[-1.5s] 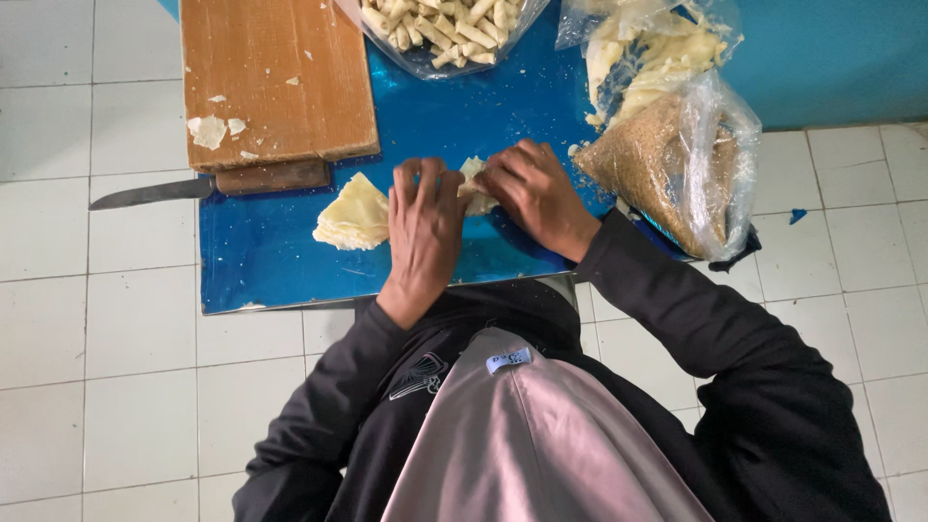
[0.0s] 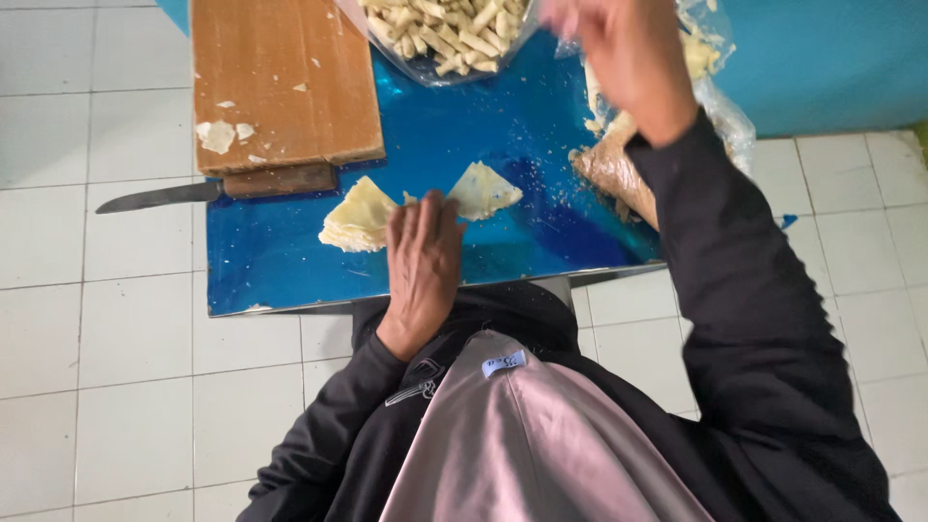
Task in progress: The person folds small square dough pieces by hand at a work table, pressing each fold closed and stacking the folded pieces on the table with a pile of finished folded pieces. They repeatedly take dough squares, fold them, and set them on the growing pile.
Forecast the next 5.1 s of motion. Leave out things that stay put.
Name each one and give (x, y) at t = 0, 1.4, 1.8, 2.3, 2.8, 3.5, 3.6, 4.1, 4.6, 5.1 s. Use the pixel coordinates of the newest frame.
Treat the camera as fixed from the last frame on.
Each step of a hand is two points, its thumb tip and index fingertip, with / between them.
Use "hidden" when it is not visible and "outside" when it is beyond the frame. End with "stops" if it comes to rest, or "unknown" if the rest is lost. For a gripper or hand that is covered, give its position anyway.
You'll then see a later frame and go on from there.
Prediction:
left hand: (461, 228)/(453, 206) (447, 207)/(448, 192) (454, 205)/(451, 184) (471, 219)/(465, 193) (462, 223)/(463, 205) (467, 228)/(466, 203) (469, 228)/(467, 203) (468, 227)/(468, 205) (473, 228)/(470, 208) (473, 225)/(468, 214)
right hand: (593, 62)/(565, 65) (592, 227)/(574, 204) (488, 200)/(483, 194) (531, 229)/(486, 222) (557, 194)/(534, 189) (697, 217)/(688, 215) (698, 207)/(690, 204) (490, 204)/(491, 202) (534, 221)/(495, 203) (519, 202)/(522, 195)

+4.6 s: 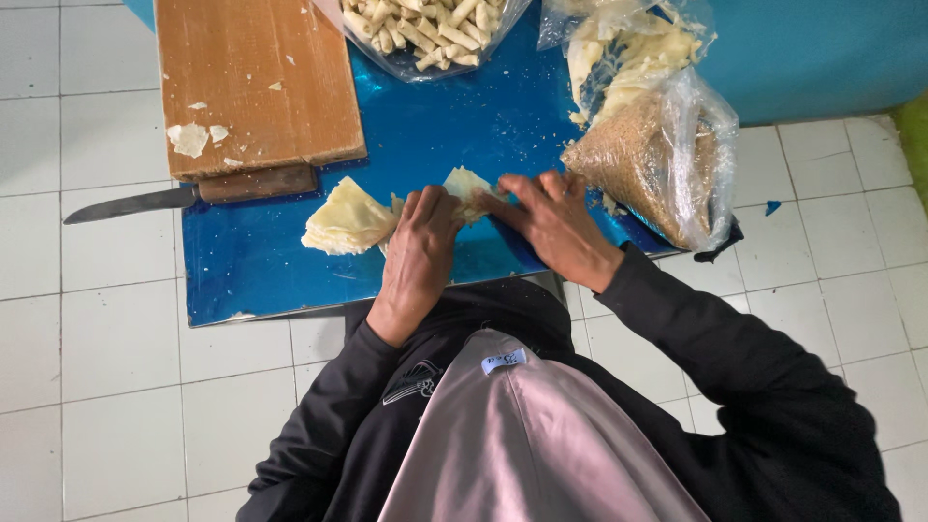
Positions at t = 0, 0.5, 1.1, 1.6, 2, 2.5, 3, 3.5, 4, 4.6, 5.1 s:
small dough wrapper roll: (468, 193) (470, 193) (461, 186) (461, 186) (462, 183) (460, 183) (460, 183) (451, 170) (460, 143) hidden hidden
left hand: (460, 226)/(456, 205) (460, 223)/(454, 211) (451, 204)/(450, 205) (457, 197)/(454, 197) (459, 195)/(454, 197) (454, 194)/(453, 187) (451, 191)/(448, 177) (364, 209)/(354, 191) (335, 232)/(304, 212) (348, 218)/(325, 209) (352, 209)/(343, 194)
right hand: (522, 216)/(482, 199) (506, 198)/(508, 191) (482, 201)/(479, 192) (475, 204)/(473, 193) (472, 204)/(476, 191) (469, 190)/(471, 179) (473, 185)/(465, 171) (480, 176)/(451, 150) (475, 152)/(467, 134) outside/(440, 10) (370, 218)/(379, 201)

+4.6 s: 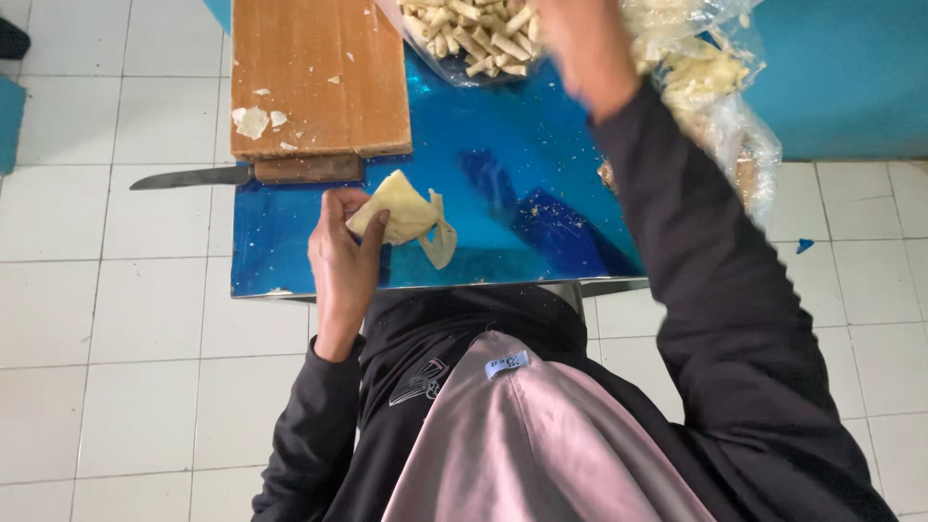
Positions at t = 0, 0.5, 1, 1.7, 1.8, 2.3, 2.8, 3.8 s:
stack of pale dough wrappers: (393, 210) (395, 206) (395, 206) (312, 192) (290, 189) (368, 167) (441, 172) (400, 213)
torn dough wrapper: hidden hidden (417, 180) (421, 193) (420, 196) (394, 228) (394, 228) hidden
left hand: (383, 211)/(362, 201) (387, 203)/(381, 188) (392, 206)/(382, 181) (297, 195)/(284, 170) (271, 189)/(253, 166) (344, 179)/(335, 143) (437, 179)/(426, 151) (402, 215)/(384, 172)
right hand: (492, 10)/(493, 21) (404, 213)/(414, 198) (429, 179)/(425, 185) (430, 166)/(433, 171) (423, 186)/(428, 185) (442, 195)/(422, 172) (459, 177)/(460, 166) (508, 207)/(485, 187)

